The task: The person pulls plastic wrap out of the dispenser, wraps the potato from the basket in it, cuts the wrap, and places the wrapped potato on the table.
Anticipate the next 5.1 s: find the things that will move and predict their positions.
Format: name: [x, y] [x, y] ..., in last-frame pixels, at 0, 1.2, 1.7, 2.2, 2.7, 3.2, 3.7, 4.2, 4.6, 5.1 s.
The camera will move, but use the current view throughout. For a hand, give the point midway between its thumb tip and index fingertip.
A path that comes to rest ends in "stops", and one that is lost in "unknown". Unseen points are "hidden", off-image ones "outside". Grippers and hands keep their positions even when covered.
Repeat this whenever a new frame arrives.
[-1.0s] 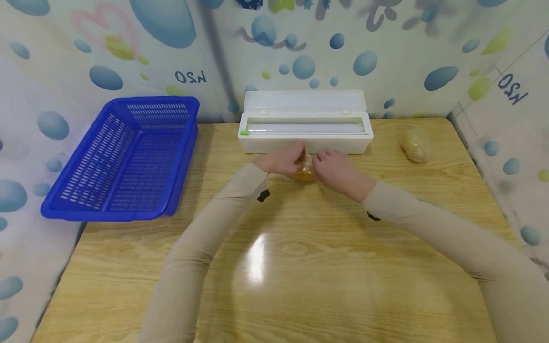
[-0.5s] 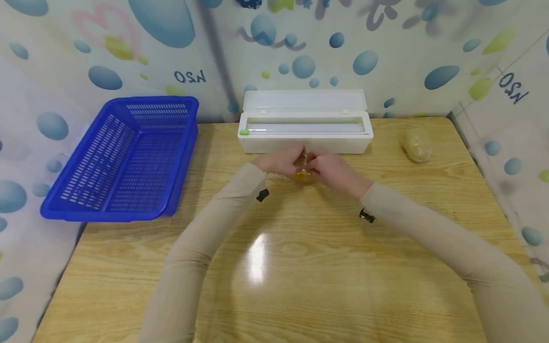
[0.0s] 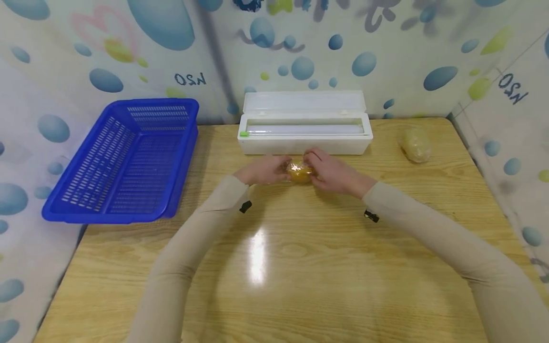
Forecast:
left hand: [290, 169] [284, 172] [286, 171] [283, 173] [285, 174] [278, 175] [279, 170] [281, 170] [284, 167] [279, 168]
right hand: [302, 168] [304, 169] [297, 167] [292, 160] [291, 162] [295, 170] stops

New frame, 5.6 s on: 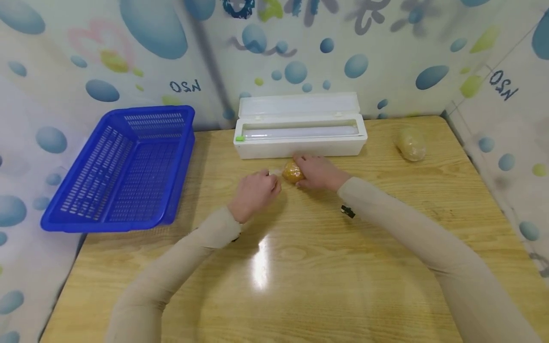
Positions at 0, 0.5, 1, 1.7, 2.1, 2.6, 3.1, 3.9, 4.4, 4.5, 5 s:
left hand: [270, 184] [279, 170] [278, 168] [278, 164] [280, 166] [280, 167] [279, 172] [290, 168] stops

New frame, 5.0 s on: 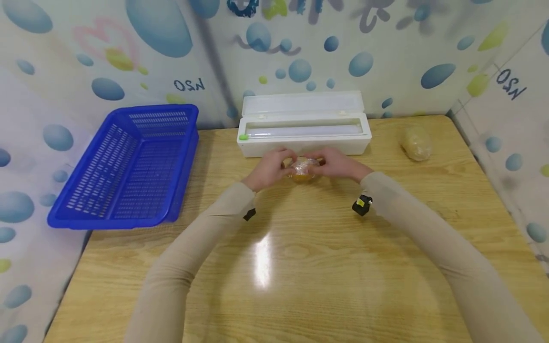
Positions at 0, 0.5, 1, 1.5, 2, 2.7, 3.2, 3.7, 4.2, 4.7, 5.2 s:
left hand: [292, 167] [293, 167] [293, 170] [297, 177] [298, 171] [293, 164] [293, 167] [297, 169] [295, 167] [296, 175] [301, 178]

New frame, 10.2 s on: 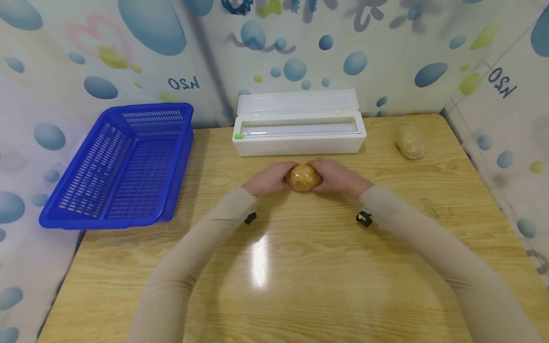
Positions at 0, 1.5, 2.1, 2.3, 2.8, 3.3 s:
orange-brown potato in plastic wrap: [303, 177] [303, 177] [369, 157] [380, 152] [375, 145] hidden
left hand: [293, 177] [283, 173] [265, 172] [261, 171] [260, 170] unknown
right hand: [304, 178] [299, 176] [367, 165] [376, 157] [369, 153] unknown

